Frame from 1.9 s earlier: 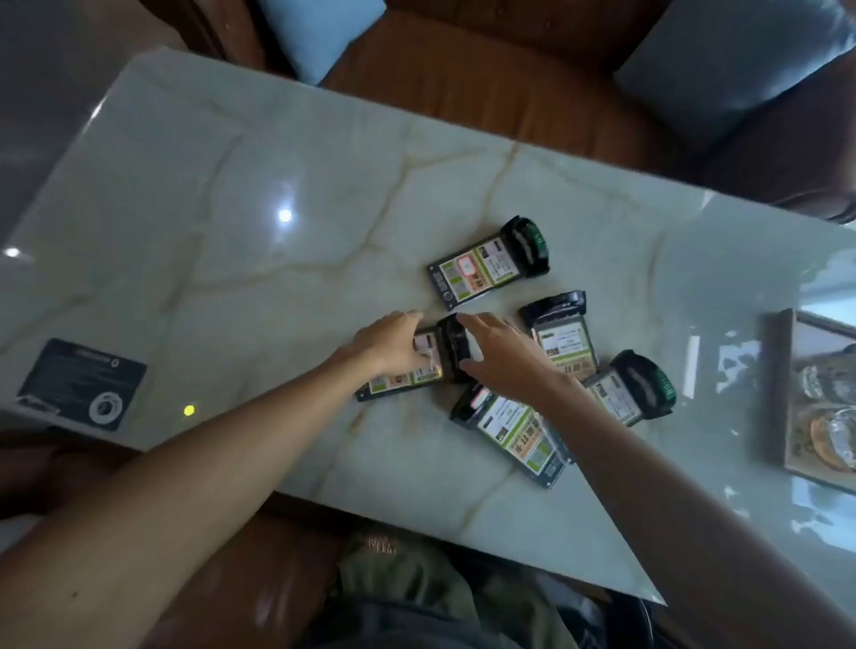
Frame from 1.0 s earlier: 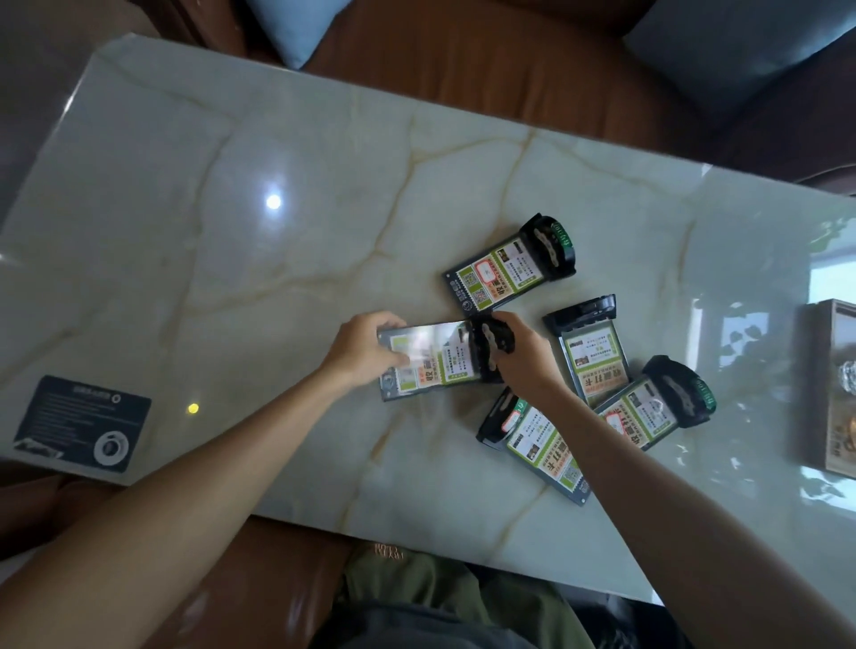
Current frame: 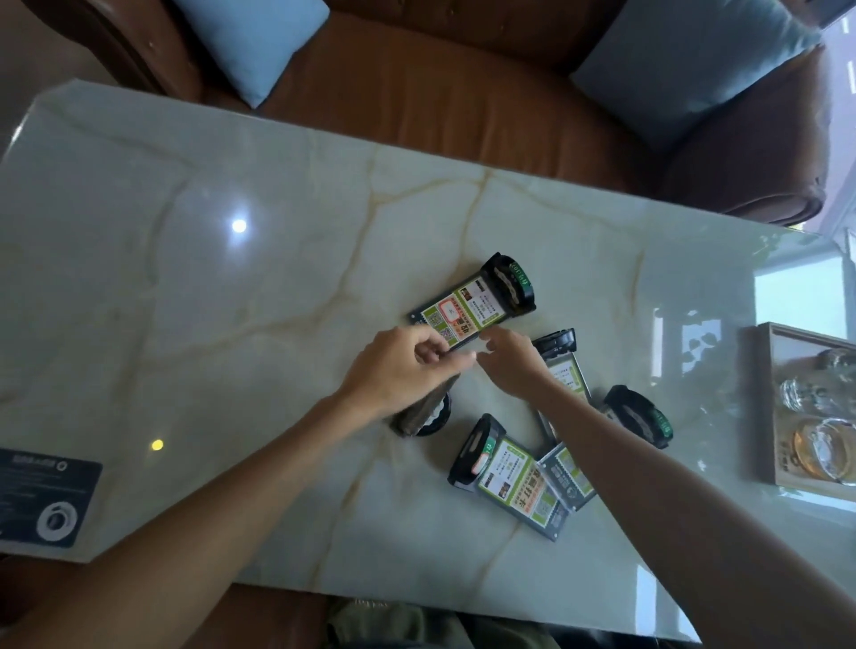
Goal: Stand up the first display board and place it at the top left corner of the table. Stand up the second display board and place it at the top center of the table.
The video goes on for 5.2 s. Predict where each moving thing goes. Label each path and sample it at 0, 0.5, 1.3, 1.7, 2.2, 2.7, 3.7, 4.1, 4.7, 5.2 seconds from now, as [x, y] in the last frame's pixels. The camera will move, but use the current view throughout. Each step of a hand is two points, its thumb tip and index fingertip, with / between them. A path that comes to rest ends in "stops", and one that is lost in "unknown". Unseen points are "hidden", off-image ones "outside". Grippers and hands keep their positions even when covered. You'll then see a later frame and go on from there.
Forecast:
acrylic display board with black base: [473, 304] [475, 305] [484, 287] [494, 294] stops
acrylic display board with black base: [563, 368] [563, 368] [563, 368] [563, 368] [558, 380] [557, 382] [597, 317] stops
acrylic display board with black base: [602, 444] [602, 444] [602, 444] [602, 444] [602, 444] [602, 444] [602, 444] [674, 466] [680, 452] [697, 400]
left hand: [474, 353]/[447, 358] [445, 316]/[433, 324] [477, 246]/[475, 263] [560, 253]/[544, 240] [560, 404]/[550, 403] [548, 393]/[538, 389] [575, 329]/[575, 339] [653, 460]/[615, 424] [653, 458]/[645, 436] [672, 371]/[677, 386]
right hand: [483, 351]/[481, 335] [475, 334]/[473, 340] [519, 301]/[503, 297] [567, 334]/[563, 328] [588, 402]/[595, 385] [585, 392]/[590, 393] [653, 352]/[645, 343] [662, 463]/[687, 455] [680, 479]/[690, 466] [732, 400]/[693, 398]

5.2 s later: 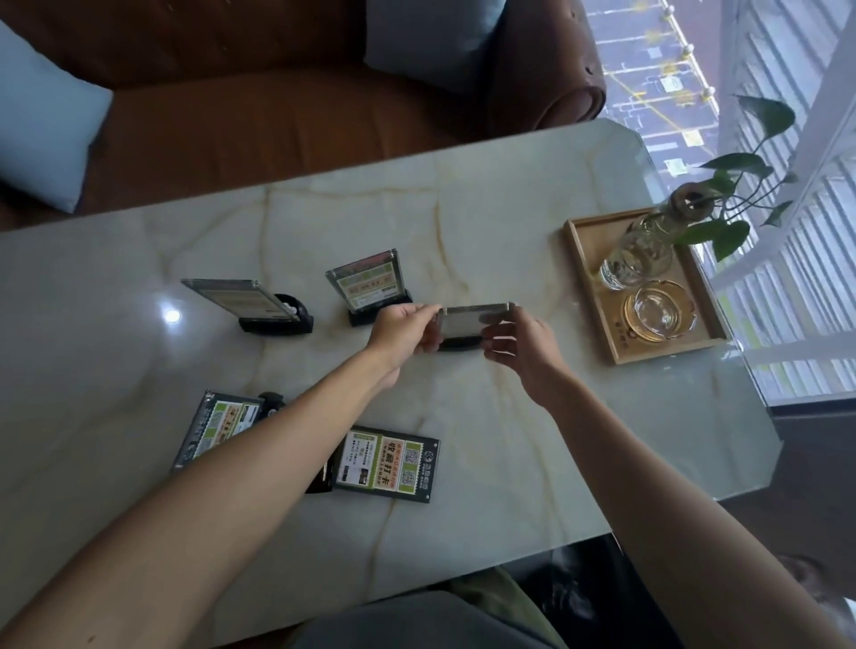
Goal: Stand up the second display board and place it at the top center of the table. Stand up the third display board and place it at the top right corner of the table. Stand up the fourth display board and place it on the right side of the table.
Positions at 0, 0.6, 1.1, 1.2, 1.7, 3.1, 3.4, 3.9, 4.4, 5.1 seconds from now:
acrylic display board with black base: [370, 285] [370, 285] [370, 285] [370, 285] [370, 285] [370, 285] [370, 285] [390, 282] [397, 304] [405, 289]
acrylic display board with black base: [471, 325] [467, 324] [467, 324] [467, 324] [467, 324] [467, 324] [467, 324] [463, 323] [481, 273] [484, 275]
acrylic display board with black base: [379, 463] [379, 463] [377, 462] [379, 459] [396, 385] [380, 389] stops
left hand: [436, 309]/[443, 321] [414, 420]/[411, 396] [389, 449]/[396, 439] [392, 441]/[396, 433] [373, 379]/[364, 375] [341, 433]/[347, 430] [363, 392]/[365, 385] [385, 281]/[384, 244] [385, 279]/[402, 271] [391, 254]/[404, 246]
right hand: [507, 311]/[482, 323] [461, 408]/[457, 411] [402, 494]/[399, 499] [406, 481]/[407, 483] [420, 375]/[418, 368] [402, 432]/[407, 415] [451, 379]/[458, 364] [490, 303]/[482, 303] [510, 252]/[510, 257] [513, 256]/[510, 256]

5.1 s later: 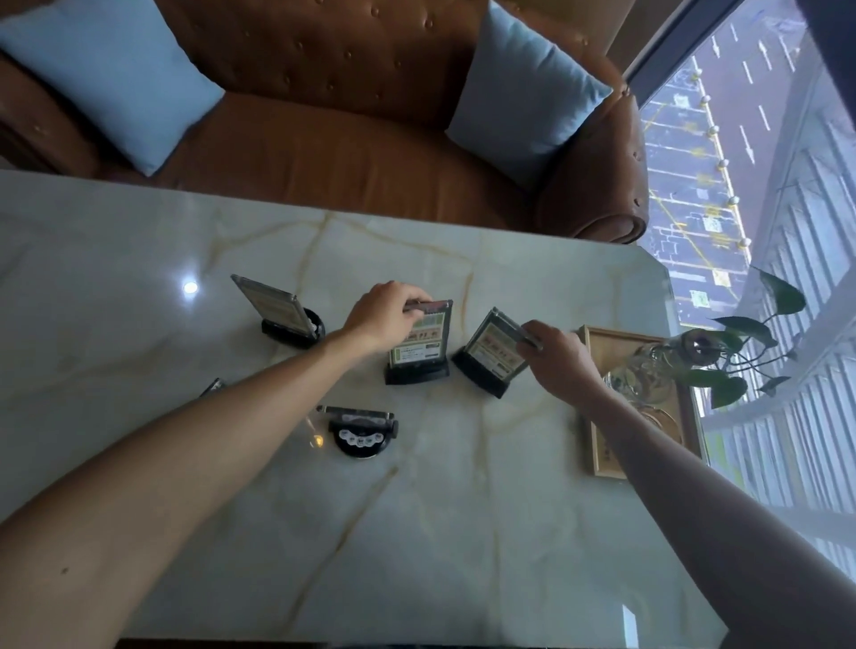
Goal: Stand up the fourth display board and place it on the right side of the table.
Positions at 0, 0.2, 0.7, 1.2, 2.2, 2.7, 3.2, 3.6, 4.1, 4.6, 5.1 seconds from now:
acrylic display board with black base: [420, 341] [424, 333] [440, 321] [447, 329] [572, 220] [588, 215] [594, 220] [595, 221] [595, 220] [598, 217] [587, 219]
acrylic display board with black base: [495, 352] [500, 338] [520, 339] [520, 339] [644, 223] stops
left hand: [419, 309]/[432, 306] [426, 300]/[440, 296] [430, 300]/[447, 303] [450, 307]/[455, 275] [581, 190]/[591, 190] [602, 183]/[612, 181] [606, 190]/[616, 188] [603, 192]/[616, 188] [604, 192]/[616, 189] [606, 188]/[618, 185] [580, 170]/[580, 160]
right hand: [526, 344]/[523, 343] [533, 323]/[526, 325] [560, 316]/[538, 312] [550, 321]/[553, 291] [689, 200]/[671, 193] [691, 203]/[678, 198] [688, 201]/[672, 196] [686, 201]/[672, 197] [688, 202]/[672, 196] [686, 201]/[673, 197] [689, 195]/[677, 171]

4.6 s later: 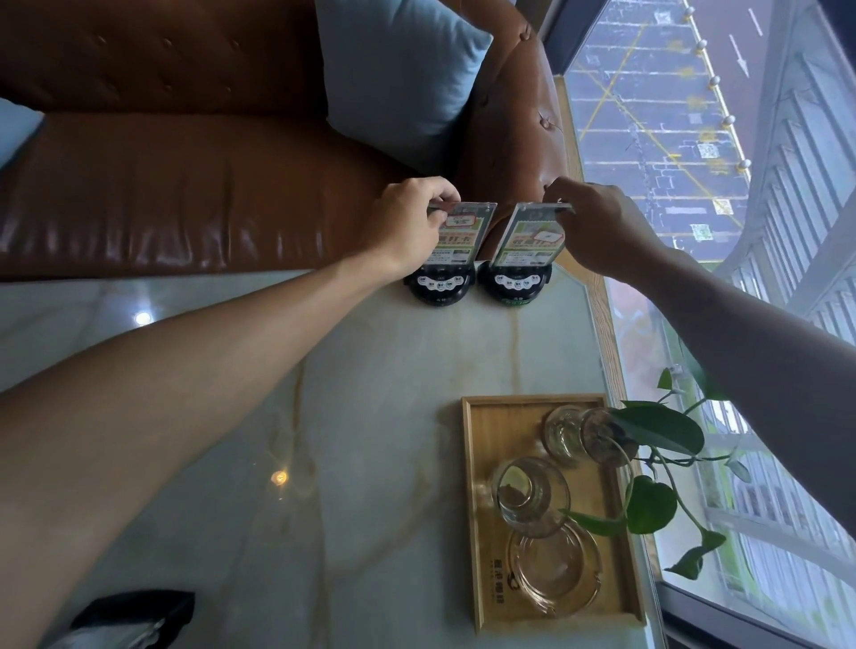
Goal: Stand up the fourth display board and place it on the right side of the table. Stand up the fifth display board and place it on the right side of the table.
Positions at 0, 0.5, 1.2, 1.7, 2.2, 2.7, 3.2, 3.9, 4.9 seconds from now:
acrylic display board with black base: [451, 249] [431, 253] stops
acrylic display board with black base: [128, 624] [128, 624] [128, 624] [128, 624] [121, 622] [182, 527] [282, 343] [350, 247] [350, 253]
left hand: [439, 213]/[457, 206] [363, 206]/[367, 187] outside outside outside [70, 539]/[88, 525] [225, 331]/[229, 329] [313, 226]/[319, 224] [324, 232]/[334, 233]
right hand: [570, 211]/[551, 206] [558, 210]/[537, 173] [54, 476]/[68, 405] outside outside [163, 520]/[161, 523] [298, 323]/[296, 317] [371, 201]/[374, 201] [382, 208]/[378, 206]

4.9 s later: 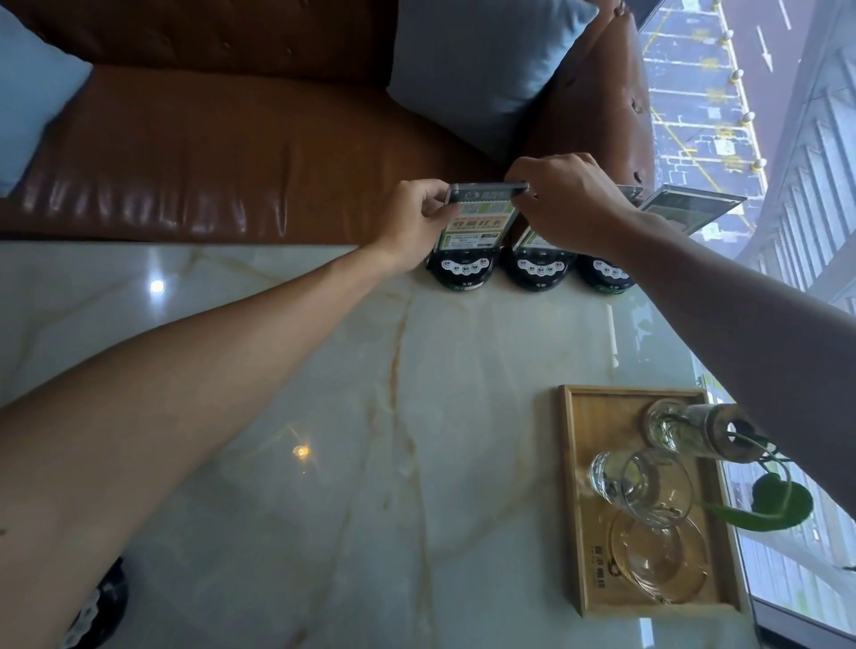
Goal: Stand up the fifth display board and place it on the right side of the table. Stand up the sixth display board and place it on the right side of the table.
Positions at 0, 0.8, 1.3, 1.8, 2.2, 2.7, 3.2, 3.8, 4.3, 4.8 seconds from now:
acrylic display board with black base: [88, 458] [88, 458] [74, 468] [113, 455] [156, 482] [248, 338] [357, 243] [377, 228] stops
left hand: [453, 208]/[460, 209] [189, 267]/[198, 254] outside [5, 496]/outside [32, 500]/[46, 475] [171, 339]/[166, 331] [320, 216]/[316, 214] [347, 194]/[341, 193] stops
right hand: [527, 185]/[515, 184] [330, 250]/[341, 213] [56, 517]/[66, 466] [83, 550]/[50, 526] [110, 474]/[91, 446] [237, 315]/[224, 314] [378, 207]/[371, 205] [410, 177]/[400, 183] [413, 183]/[410, 188] [412, 185]/[404, 191]

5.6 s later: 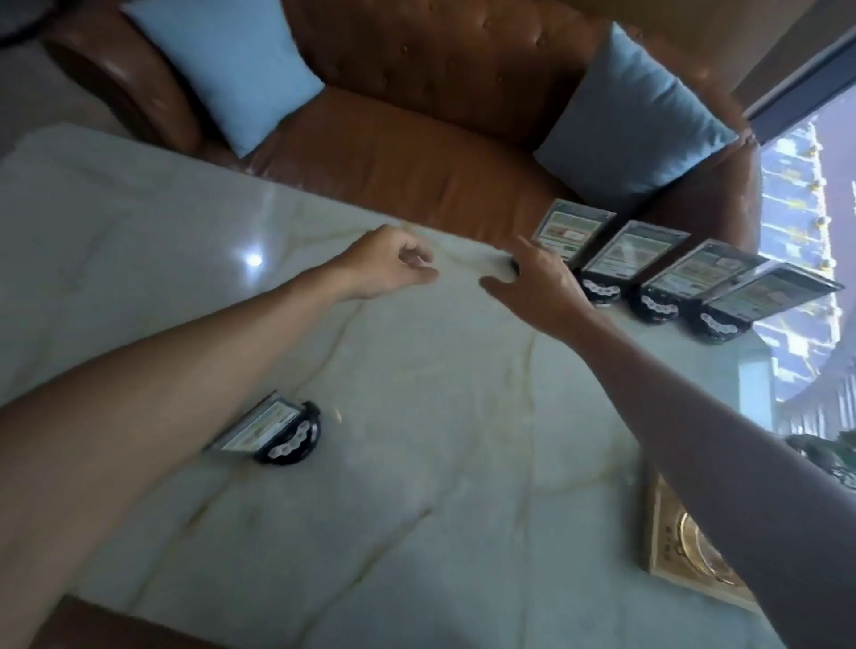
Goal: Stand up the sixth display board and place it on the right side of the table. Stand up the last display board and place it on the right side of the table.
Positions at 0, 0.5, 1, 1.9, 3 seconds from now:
acrylic display board with black base: [270, 430] [270, 430] [281, 420] [447, 250] [499, 227]
left hand: [437, 276]/[429, 263] [254, 369]/[256, 359] [233, 446]/[240, 430] [435, 221]/[437, 215] [491, 201]/[492, 197]
right hand: [484, 281]/[498, 253] [304, 410]/[302, 345] [284, 404]/[272, 400] [483, 214]/[479, 210] [540, 196]/[530, 194]

